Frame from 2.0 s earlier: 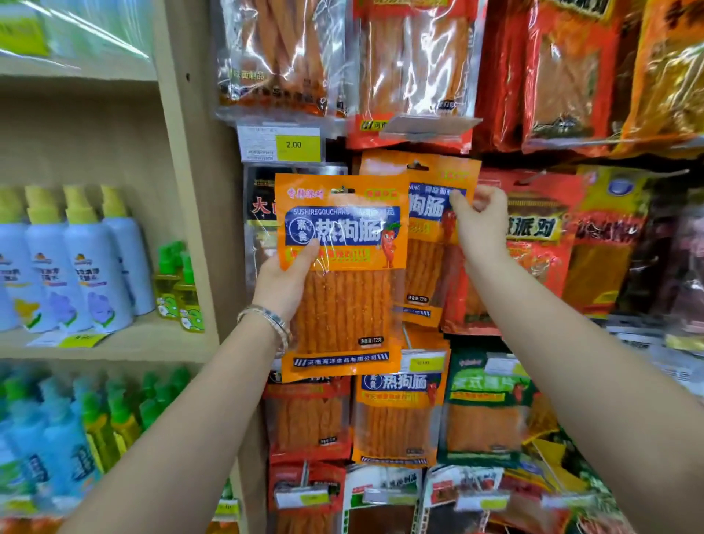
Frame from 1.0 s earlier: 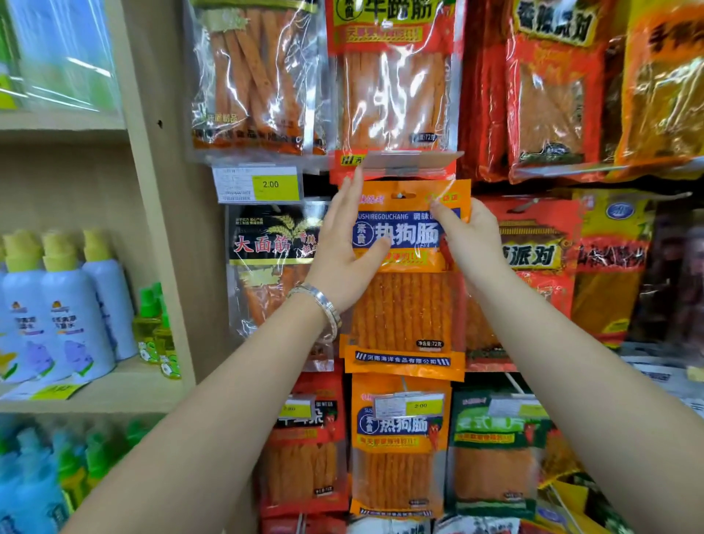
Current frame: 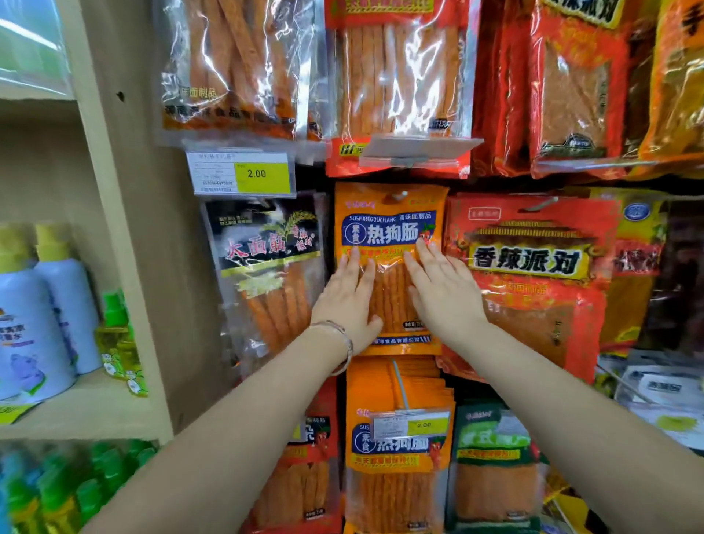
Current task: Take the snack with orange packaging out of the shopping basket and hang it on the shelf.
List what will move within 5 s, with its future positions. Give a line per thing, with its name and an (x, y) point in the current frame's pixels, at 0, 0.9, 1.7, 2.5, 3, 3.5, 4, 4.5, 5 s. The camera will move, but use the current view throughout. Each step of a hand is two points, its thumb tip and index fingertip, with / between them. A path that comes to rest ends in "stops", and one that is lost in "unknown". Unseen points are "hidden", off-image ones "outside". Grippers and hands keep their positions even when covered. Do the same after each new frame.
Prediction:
orange snack packet: (389, 270) (374, 293) stops
left hand: (378, 312)/(368, 256) (361, 511)/(368, 475) unknown
right hand: (412, 284)/(410, 248) (438, 463)/(435, 463) outside outside outside outside outside outside outside

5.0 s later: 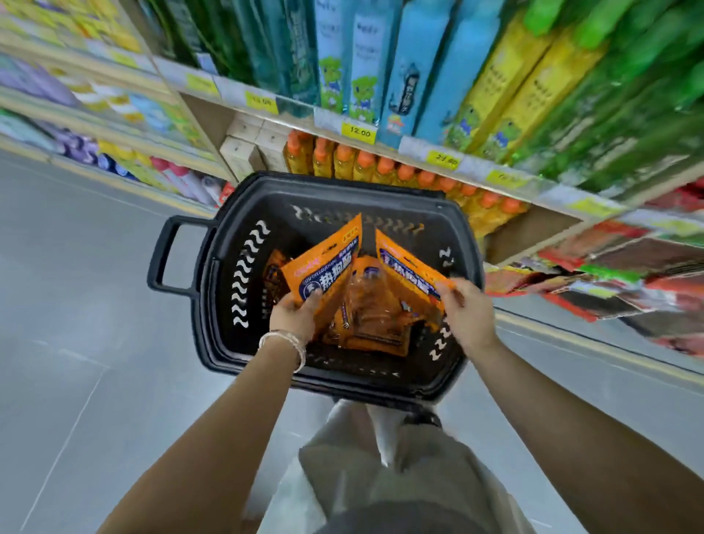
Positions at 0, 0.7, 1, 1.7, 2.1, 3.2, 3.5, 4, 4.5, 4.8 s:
orange snack packet: (327, 277) outside outside hidden hidden hidden hidden hidden hidden hidden
orange snack packet: (411, 281) outside outside hidden hidden hidden hidden hidden hidden hidden
left hand: (318, 288)/(318, 299) outside outside unknown
right hand: (439, 283)/(438, 293) outside unknown

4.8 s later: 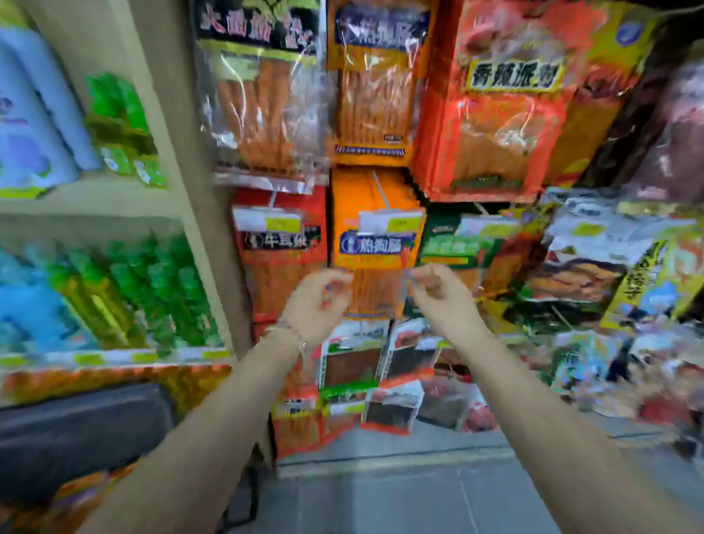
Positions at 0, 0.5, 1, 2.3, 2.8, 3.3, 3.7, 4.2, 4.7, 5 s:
orange snack packet: hidden (96, 509) (96, 509) (97, 512) (26, 508) (32, 529) outside (2, 525) (48, 422) (206, 364)
orange snack packet: hidden hidden (166, 509) (166, 509) (166, 509) (160, 516) (166, 520) (121, 469) (215, 389) (345, 367)
left hand: (342, 297)/(350, 282) outside outside outside outside outside outside outside (2, 438)/(2, 430) (153, 342)/(162, 337)
right hand: (408, 287)/(408, 279) outside outside (122, 512)/(152, 505) (26, 514)/(21, 513) (145, 482)/(159, 488) (133, 530)/(172, 518) (95, 491)/(108, 482) (192, 402)/(184, 400) (346, 345)/(341, 351)

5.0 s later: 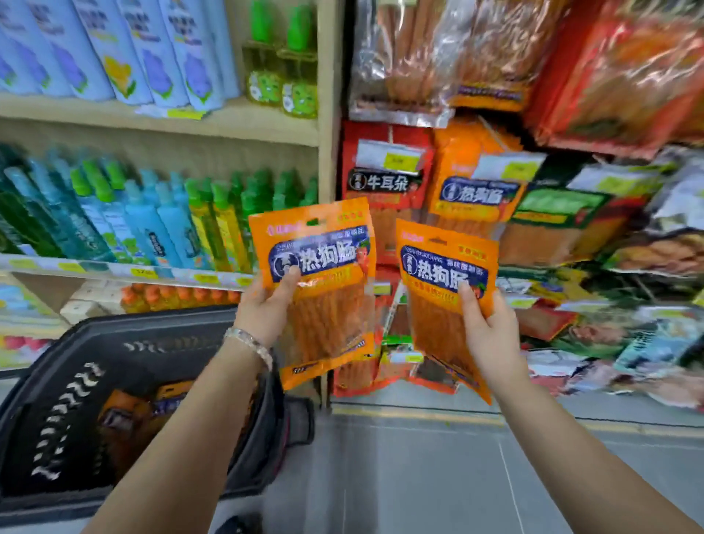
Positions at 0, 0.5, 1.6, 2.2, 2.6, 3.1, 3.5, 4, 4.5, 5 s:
orange snack packet: (321, 292) (434, 151) (507, 35) (596, 4) (582, 1) (539, 1) (517, 3) (527, 24) stops
orange snack packet: (449, 306) (579, 134) outside (502, 79) (502, 79) hidden hidden hidden hidden hidden
left hand: (293, 263)/(291, 262) (402, 92)/(403, 95) outside outside outside (495, 104)/(492, 32) (494, 96)/(478, 33) (468, 197)/(476, 185) outside outside/(155, 531)
right hand: (462, 283)/(455, 288) (634, 58)/(616, 82) outside outside outside (530, 82)/(550, 32) (526, 69)/(532, 19) (525, 195)/(524, 185) outside (263, 457)/(259, 463)

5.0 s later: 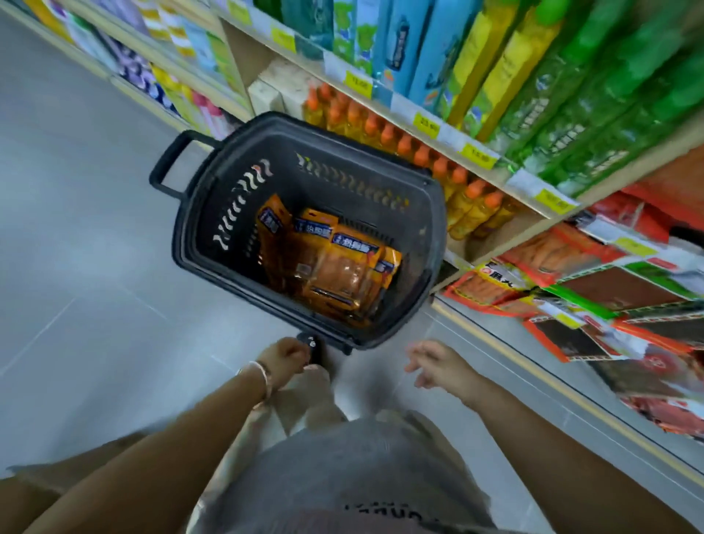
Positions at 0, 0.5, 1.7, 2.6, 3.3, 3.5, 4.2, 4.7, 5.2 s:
orange snack packet: (308, 244) (308, 244) (296, 266) (301, 237) (664, 238) outside hidden hidden hidden
orange snack packet: (344, 270) (344, 270) (357, 271) (374, 233) outside outside hidden hidden hidden
left hand: (300, 356)/(309, 355) (289, 254)/(296, 254) (289, 253)/(283, 255) (293, 208)/(296, 217) outside outside unknown
right hand: (413, 352)/(407, 355) (344, 272)/(350, 279) (362, 271)/(366, 276) (381, 231)/(379, 245) outside outside unknown

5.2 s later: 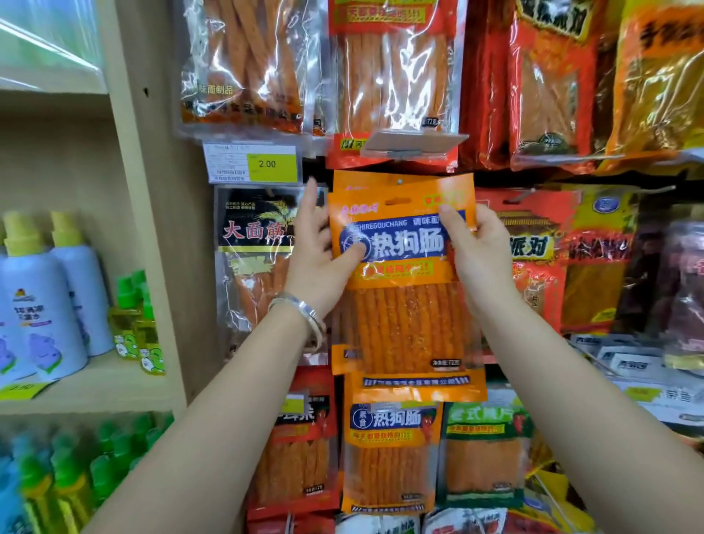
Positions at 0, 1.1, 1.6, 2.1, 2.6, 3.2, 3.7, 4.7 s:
orange snack packet: (409, 288) (390, 260) (385, 259) (375, 334) hidden hidden hidden hidden
left hand: (363, 244)/(325, 185) (378, 322)/(362, 263) (385, 323)/(364, 268) outside unknown
right hand: (444, 202)/(438, 221) (407, 291)/(413, 252) (409, 288)/(404, 252) outside outside outside outside outside

